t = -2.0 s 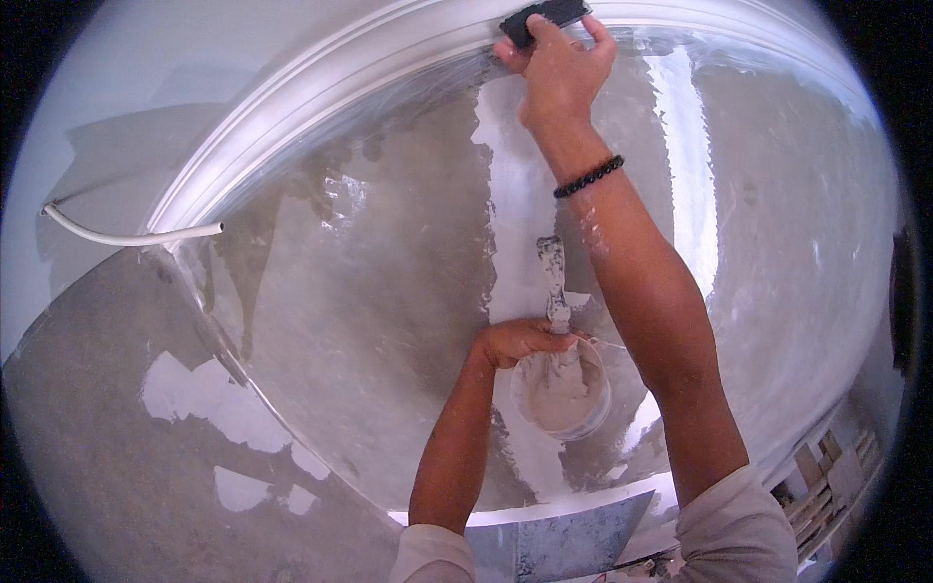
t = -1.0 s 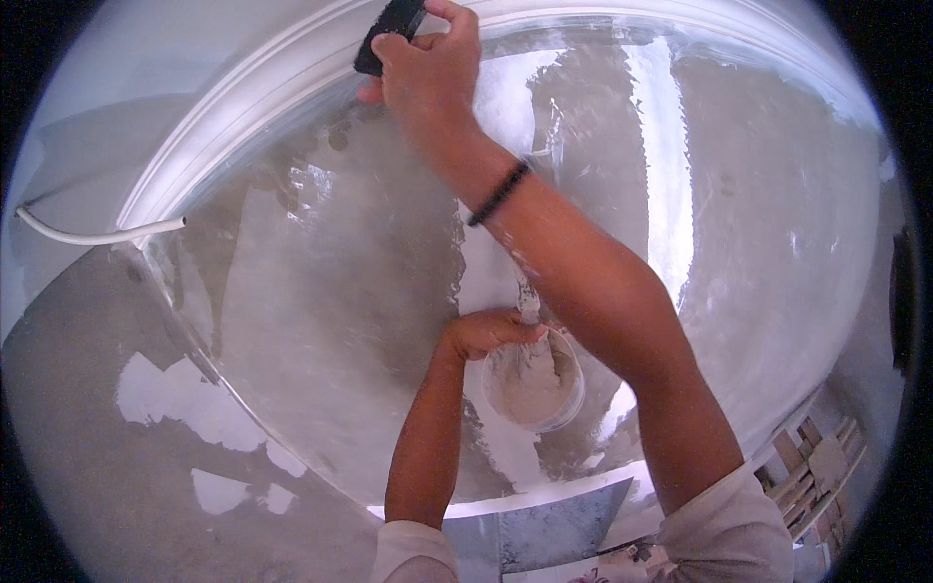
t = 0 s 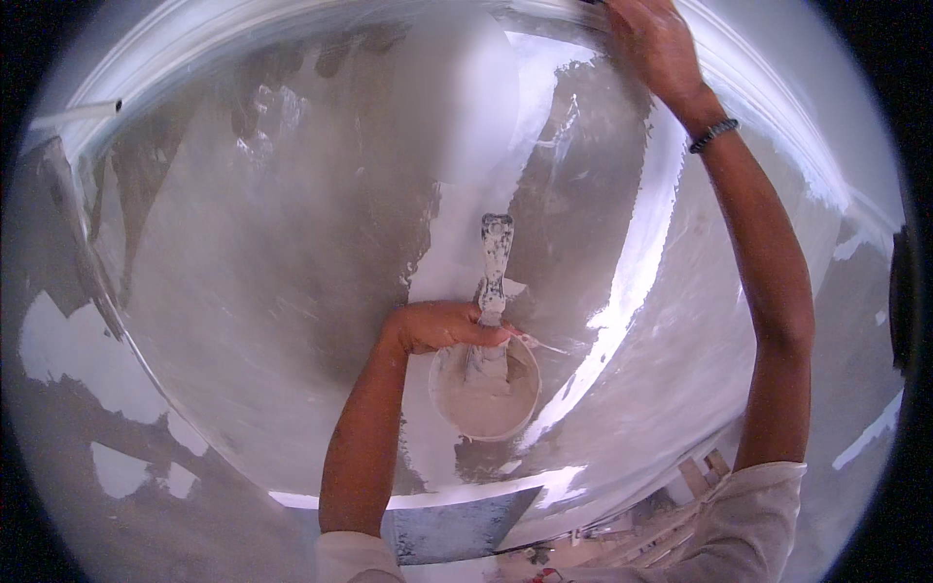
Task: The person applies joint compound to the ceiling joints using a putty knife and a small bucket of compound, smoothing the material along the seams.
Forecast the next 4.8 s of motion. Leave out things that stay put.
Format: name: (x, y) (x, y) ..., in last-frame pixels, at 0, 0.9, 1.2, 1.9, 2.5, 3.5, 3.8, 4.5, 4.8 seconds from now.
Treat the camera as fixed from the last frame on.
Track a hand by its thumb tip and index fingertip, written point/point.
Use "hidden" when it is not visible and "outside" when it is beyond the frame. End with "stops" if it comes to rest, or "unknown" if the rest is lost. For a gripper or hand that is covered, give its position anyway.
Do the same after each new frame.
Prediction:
black flexible scraper: (595, 3) outside (682, 28) (678, 40) outside (599, 3) (729, 77) (553, 17) (667, 57)
small white compound bucket: (485, 386) (511, 384) (516, 382) (514, 384) (514, 383) (507, 384) (501, 386) (483, 387) (479, 387)
compound-covered putty knife: (493, 284) (517, 282) (523, 281) (521, 280) (519, 279) (511, 278) (511, 280) (487, 284) (485, 286)
right hand: (609, 8)/outside outside (694, 43)/(684, 19) (695, 52)/(679, 30) outside (620, 18)/outside (735, 87)/(732, 63) (586, 32)/(575, 15) (685, 80)/(682, 53)

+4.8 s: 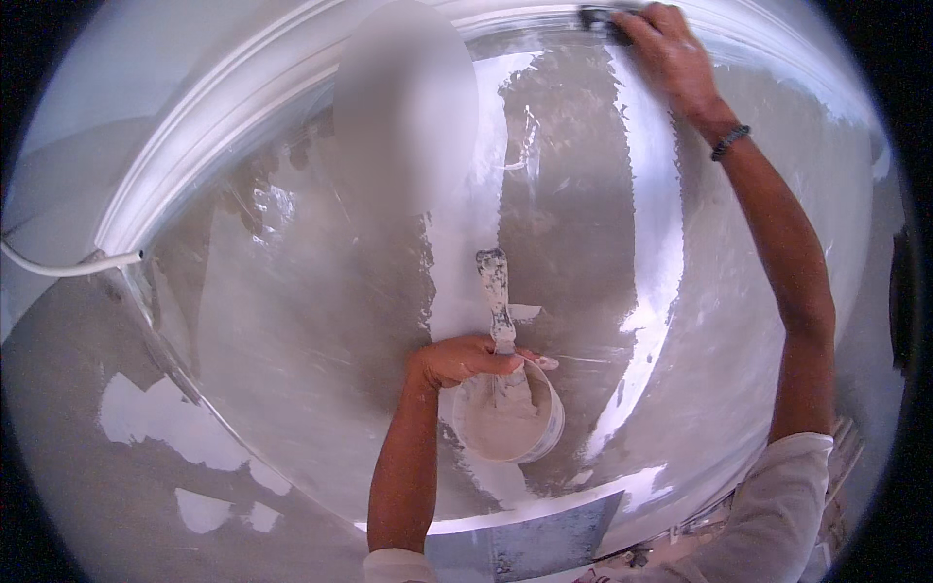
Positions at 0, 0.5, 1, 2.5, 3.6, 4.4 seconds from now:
black flexible scraper: (608, 25) (538, 51) (367, 82) (464, 24) (510, 5) outside
small white compound bucket: (509, 411) (505, 407) (519, 408) (523, 404) (537, 401) (542, 401)
compound-covered putty knife: (500, 315) (495, 313) (508, 358) (514, 312) (522, 301) (527, 302)
left hand: (522, 362)/(538, 365) (516, 359)/(525, 358) (529, 357)/(542, 352) (534, 358)/(544, 360) (535, 356)/(546, 361) (540, 351)/(544, 363)
right hand: (638, 41)/(619, 14) (535, 58)/(568, 55) (364, 81)/(415, 74) (508, 24)/(478, 10) (536, 8)/outside outside

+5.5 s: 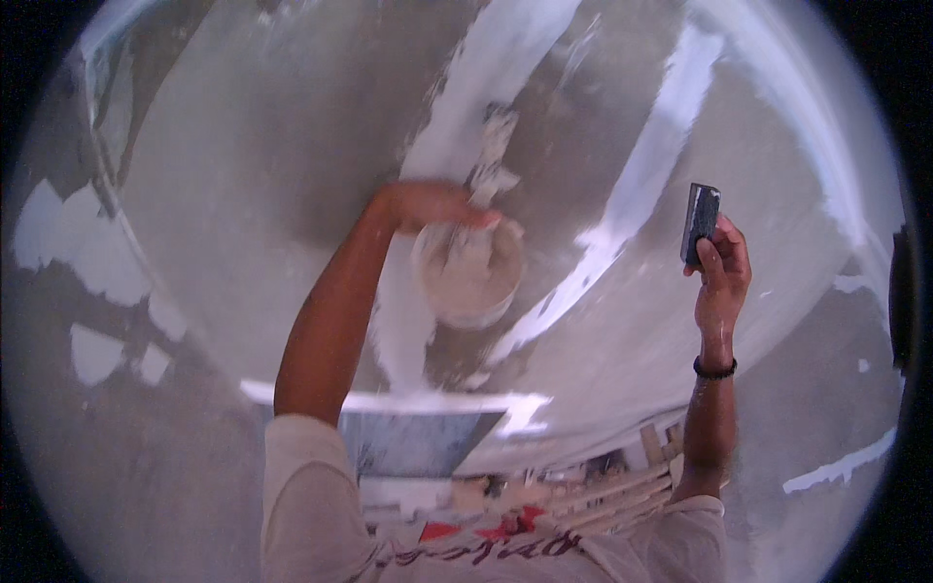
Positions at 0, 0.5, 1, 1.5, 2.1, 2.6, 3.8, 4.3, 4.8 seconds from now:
black flexible scraper: (701, 224) (556, 355) (479, 340) (478, 348) (568, 320) (628, 30) outside outside outside
small white compound bucket: (469, 271) (451, 337) (451, 345) (456, 349) (453, 311) (369, 99) (338, 103) stops
compound-covered putty knife: (488, 165) (508, 242) (522, 257) (530, 258) (497, 199) (276, 28) (256, 32) (262, 28) (263, 26)
left hand: (492, 220)/(482, 231) (502, 294)/(453, 289) (501, 299)/(455, 298) (504, 302)/(463, 304) (488, 259)/(450, 263) (328, 33)/(353, 44) (293, 31)/(337, 43) stops
right hand: (700, 238)/(709, 212) (573, 358)/(561, 334) (506, 348)/(491, 330) (497, 349)/(480, 336) (593, 306)/(554, 292) (639, 51)/(634, 37) outside outside outside

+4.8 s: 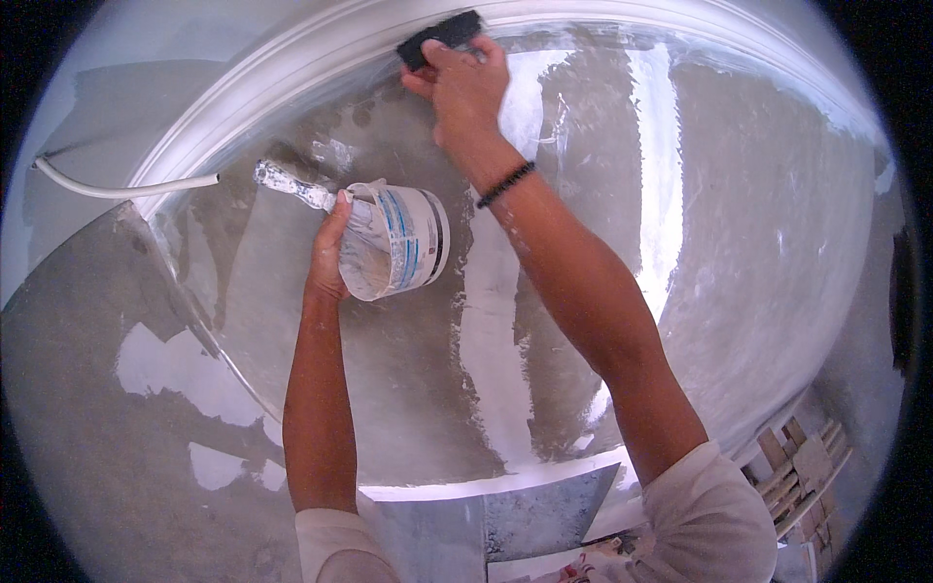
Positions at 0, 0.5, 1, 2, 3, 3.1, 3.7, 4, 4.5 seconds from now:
black flexible scraper: (439, 39) (537, 14) (466, 38) (533, 8) outside outside (651, 20) (567, 23) (488, 15)
right hand: (438, 42)/(485, 36) (528, 16)/(569, 12) (462, 44)/(515, 30) (507, 3)/(549, 3) outside outside (654, 35)/(672, 9) (566, 36)/(599, 18) (481, 12)/(536, 5)

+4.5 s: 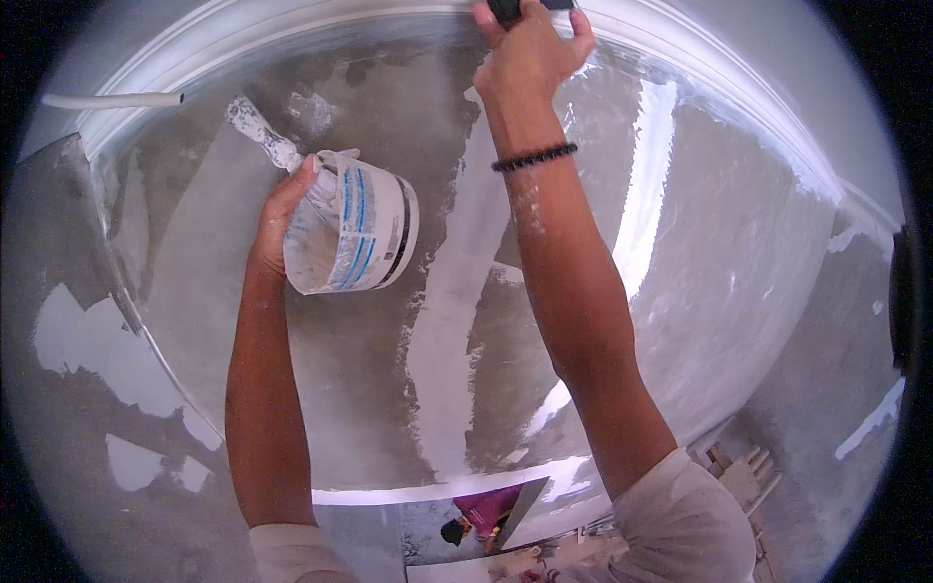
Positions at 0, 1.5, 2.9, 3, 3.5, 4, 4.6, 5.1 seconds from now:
black flexible scraper: (525, 7) (577, 51) (584, 21) (583, 24) (615, 23) (558, 13) (657, 45) (632, 27)
small white compound bucket: (350, 224) (348, 229) (332, 237) (334, 238) (335, 234) (342, 228) stops
compound-covered putty knife: (276, 144) (275, 145) (252, 149) (254, 150) (254, 148) (265, 150) (270, 159) (314, 186)
left hand: (305, 156)/(344, 156) (306, 158)/(348, 159) (285, 161)/(322, 156) (285, 161)/(321, 154) (292, 167)/(324, 157) (301, 164)/(325, 153) (296, 168)/(336, 159) (299, 158)/(330, 151)
right hand: (522, 2)/(573, 13) (588, 66)/(586, 49) (594, 22)/(582, 9) (594, 27)/(581, 13) (642, 38)/(624, 18) (578, 19)/(563, 5) (670, 59)/(657, 38) (648, 40)/(633, 21)

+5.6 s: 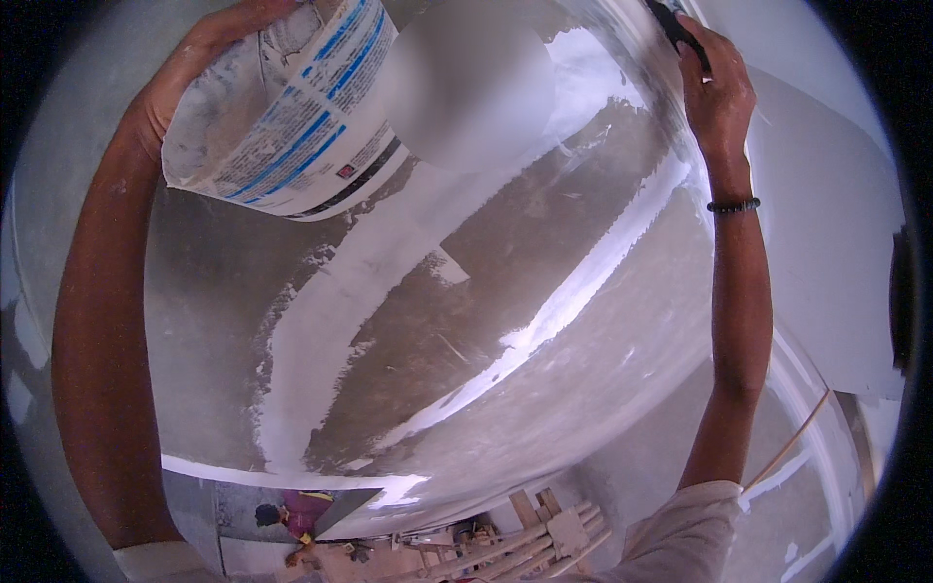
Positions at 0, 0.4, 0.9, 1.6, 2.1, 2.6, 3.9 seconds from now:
black flexible scraper: (676, 31) (739, 163) (691, 71) (659, 51) (664, 53) (703, 136) (667, 55)
compound-covered putty knife: (286, 44) (298, 43) (280, 29) outside outside outside outside
left hand: outside/(334, 7) outside/(342, 11) outside/(343, 6) outside/(321, 20) outside/(321, 26) outside/(329, 24) outside/(323, 20)
right hand: (685, 49)/(683, 23) (740, 172)/(742, 154) (697, 87)/(699, 66) (658, 76)/(671, 54) (666, 79)/(675, 58) (703, 152)/(716, 136) (674, 76)/(679, 53)

